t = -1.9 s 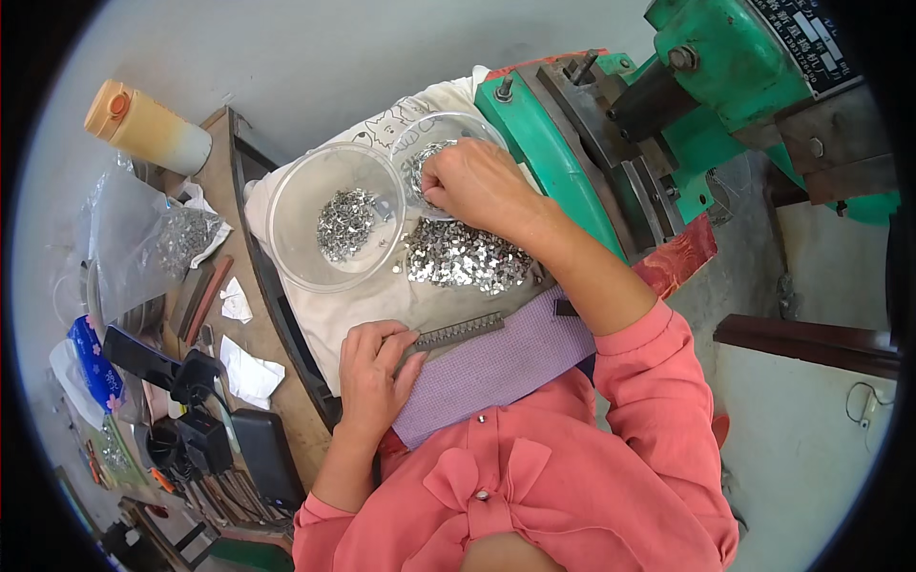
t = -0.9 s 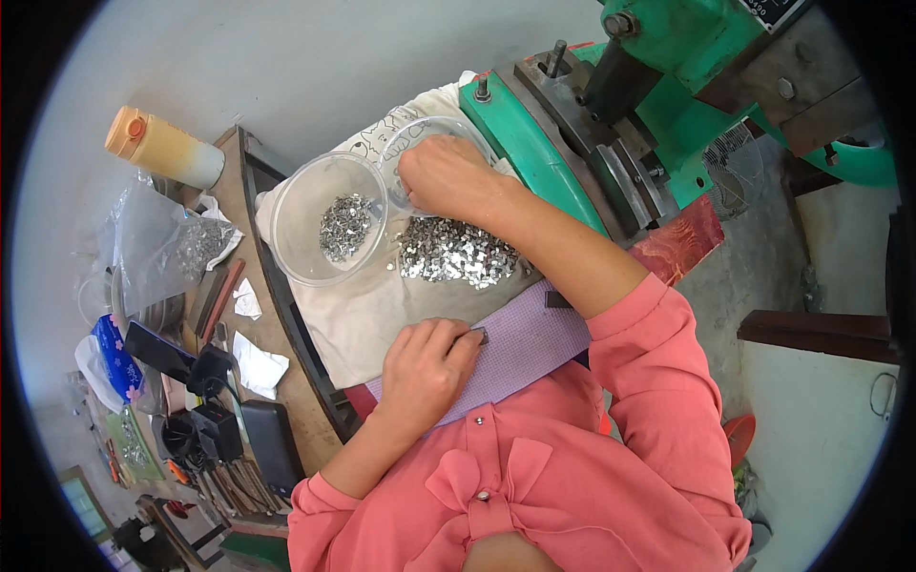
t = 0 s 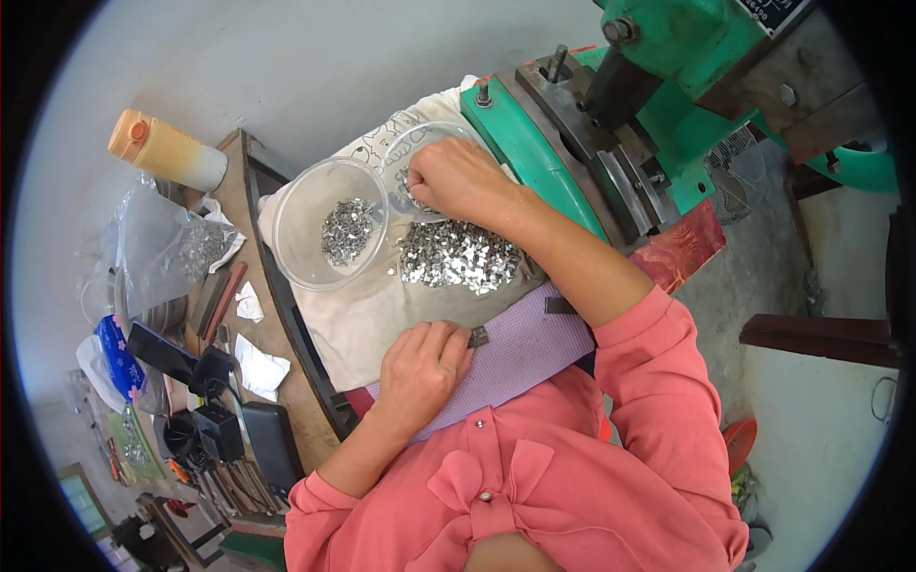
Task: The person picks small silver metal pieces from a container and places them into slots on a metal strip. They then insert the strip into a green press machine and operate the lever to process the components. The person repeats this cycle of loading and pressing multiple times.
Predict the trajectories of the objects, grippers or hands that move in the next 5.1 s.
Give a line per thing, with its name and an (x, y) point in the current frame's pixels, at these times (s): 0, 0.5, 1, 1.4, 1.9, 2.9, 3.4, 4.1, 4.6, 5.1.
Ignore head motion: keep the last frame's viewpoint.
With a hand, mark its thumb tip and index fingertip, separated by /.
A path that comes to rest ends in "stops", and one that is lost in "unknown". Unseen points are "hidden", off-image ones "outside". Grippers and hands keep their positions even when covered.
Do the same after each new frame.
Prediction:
slotted metal strip: (475, 337) (449, 334) (449, 334) (449, 334) (449, 334) (449, 334) (449, 334) (467, 328) (480, 324) (449, 336)
pinch of small silver metal pieces: (411, 189) (417, 171) (422, 154) (429, 151) (429, 150) (431, 152) (441, 158) hidden hidden hidden
left hand: (463, 355)/(465, 335) (437, 309)/(436, 300) (428, 178)/(408, 148) (426, 160)/(415, 152) (419, 154)/(411, 161) (416, 176)/(403, 153) (446, 305)/(447, 287) (478, 329)/(474, 323) (480, 331)/(474, 319) (424, 348)/(415, 327)
right hand: (424, 183)/(426, 184) (423, 171)/(427, 169) (421, 146)/(420, 152) (428, 141)/(425, 148) (430, 144)/(420, 152) (428, 140)/(432, 151) (440, 153)/(438, 164) (485, 249)/(477, 250) (480, 261)/(473, 262) (450, 290)/(455, 286)

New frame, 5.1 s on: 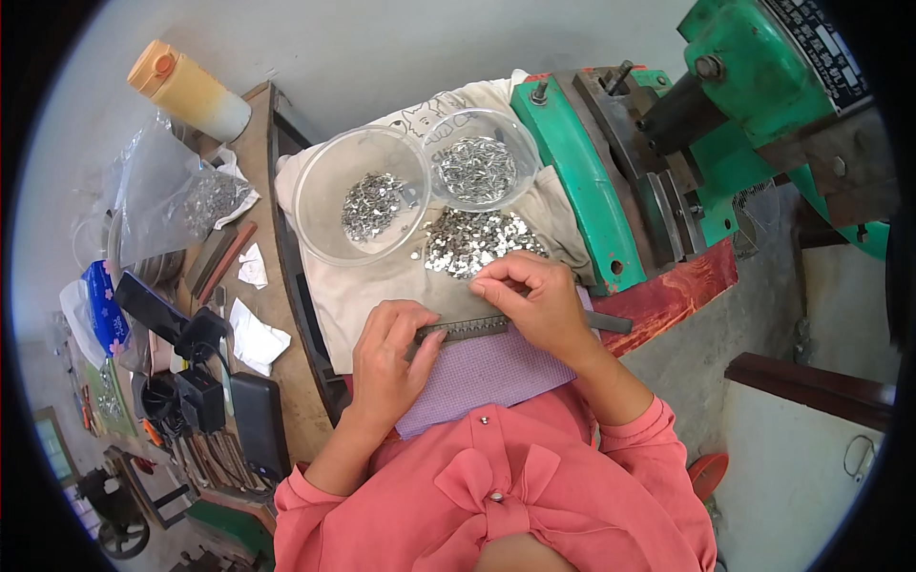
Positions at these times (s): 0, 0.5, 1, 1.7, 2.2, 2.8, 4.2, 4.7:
slotted metal strip: (461, 330) (448, 332) (443, 336) (448, 331) (452, 335) (448, 342) (434, 345) (434, 344)
left hand: (435, 340)/(431, 317) (429, 348)/(421, 314) (449, 347)/(444, 318) (435, 336)/(420, 331) (437, 354)/(435, 329) (417, 361)/(411, 337) stops
right hand: (474, 285)/(479, 281) (465, 306)/(472, 299) (448, 332)/(448, 335) (446, 304)/(445, 307) (461, 313)/(467, 309) (462, 310)/(466, 307) (434, 338)/(438, 328) (440, 338)/(441, 325)

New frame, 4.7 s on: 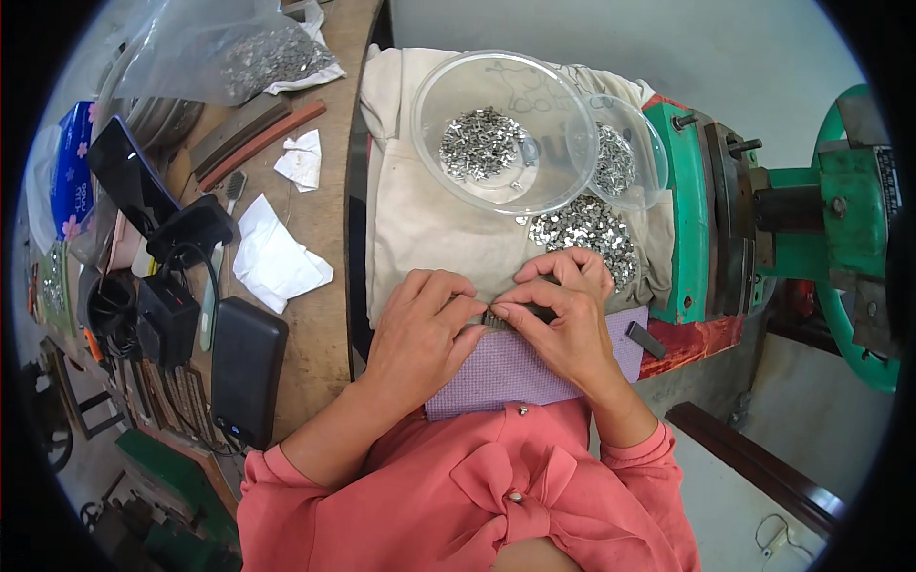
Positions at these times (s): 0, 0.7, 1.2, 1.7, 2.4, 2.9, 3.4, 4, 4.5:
slotted metal strip: (494, 320) (496, 321) (501, 320) (505, 321) (509, 321) (510, 322) stops
right hand: (501, 315)/(506, 302) (503, 316)/(509, 301) (513, 319)/(518, 305) (516, 320)/(524, 308) (530, 324)/(536, 312) (533, 324)/(542, 311) (543, 326)/(551, 313) (550, 326)/(556, 316) (563, 328)/(564, 318)

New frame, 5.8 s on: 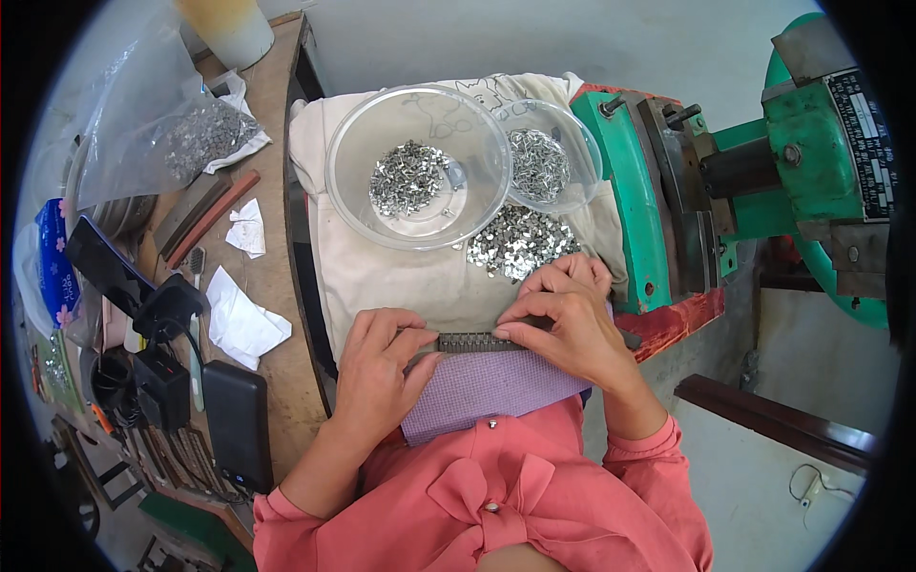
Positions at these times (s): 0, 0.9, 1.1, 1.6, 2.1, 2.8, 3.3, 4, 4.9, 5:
plain flat metal bar: (630, 340) (630, 340) (630, 340) (630, 340) (621, 339) (610, 337) (608, 344) (500, 337) (480, 349) (482, 351)
left hand: (431, 362)/(428, 337) (432, 363)/(424, 338) (432, 362)/(424, 338) (429, 365)/(423, 339) (431, 362)/(425, 346) (431, 364)/(428, 351) (433, 364)/(428, 345) (460, 340)/(444, 335) (436, 362)/(427, 350) (437, 368)/(432, 347)
right hand: (507, 335)/(511, 322) (534, 334)/(538, 326) (533, 332)/(536, 325) (528, 336)/(534, 328) (573, 344)/(583, 333) (613, 351)/(621, 325) (612, 358)/(622, 337) (527, 351)/(521, 325) (521, 361)/(531, 336) (520, 367)/(530, 341)

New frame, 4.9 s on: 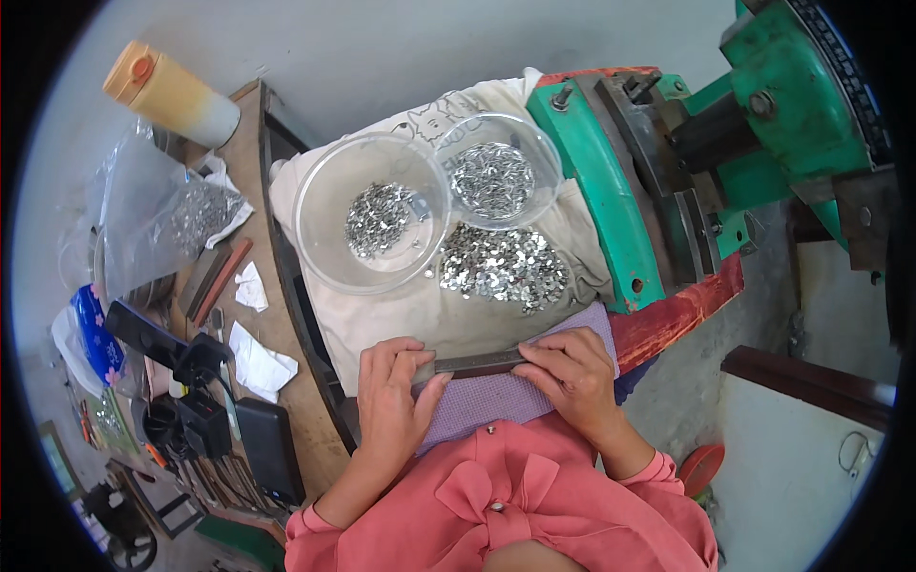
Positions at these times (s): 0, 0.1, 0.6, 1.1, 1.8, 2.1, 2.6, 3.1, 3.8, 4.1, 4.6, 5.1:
slotted metal strip: (472, 372) (473, 372) (515, 364) (702, 262) hidden hidden hidden hidden hidden hidden hidden hidden
plain flat metal bar: (479, 362) (482, 364) (517, 357) (690, 263) (672, 232) (672, 232) (672, 232) (679, 242) (669, 199) (668, 187) (662, 189) (671, 192)
sliding steel die holder: (693, 232) (693, 232) (693, 232) (693, 232) (693, 232) (693, 232) (693, 232) (688, 238) (675, 197) (672, 185) (665, 189) (672, 192)
left hand: (438, 379)/(426, 369) (439, 384)/(431, 366) (467, 374)/(474, 356) (684, 227)/(696, 218) (657, 282)/(696, 252) (654, 282)/(695, 255) (650, 286)/(695, 250) (655, 292)/(655, 194) (658, 235)/(643, 144) (659, 211)/(637, 125) stops
right hand: (520, 371)/(525, 346) (518, 376)/(524, 351) (553, 373)/(564, 351) (704, 298)/(722, 293) (701, 276)/(709, 257) (698, 232)/(692, 219) (701, 217)/(691, 221) (823, 286)/(826, 274) unknown

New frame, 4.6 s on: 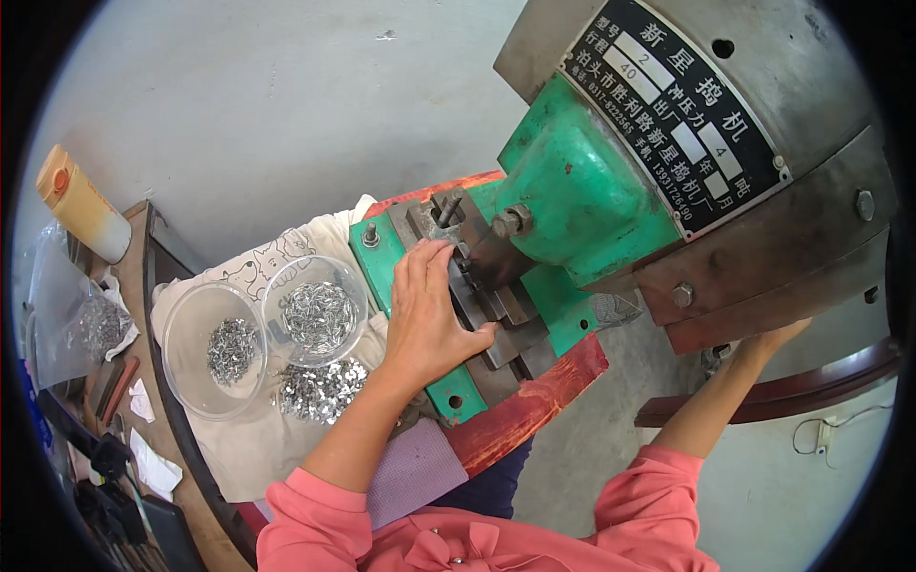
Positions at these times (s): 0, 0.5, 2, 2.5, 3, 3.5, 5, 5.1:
plain flat metal bar: (487, 300) (496, 301) (498, 344) (518, 338) (518, 338) (512, 350) (259, 364) (280, 377)
green press handwheel: hidden hidden (828, 276) (809, 295) stops
sliding steel die holder: (481, 303) (491, 304) (489, 344) (508, 335) stops
left hand: (483, 324)/(447, 246) (489, 322)/(450, 244) (483, 382)/(454, 303) (488, 404)/(481, 323) (493, 396)/(503, 328) (504, 395)/(505, 340) (200, 353)/(196, 321) (202, 359)/(198, 327)
right hand: (798, 277)/(802, 265) (855, 227)/(850, 220) (821, 258)/(802, 255) (548, 308)/(533, 310) (531, 313)/(526, 314) (524, 380)/(551, 383) (291, 348)/(297, 330) (314, 366)/(319, 351)

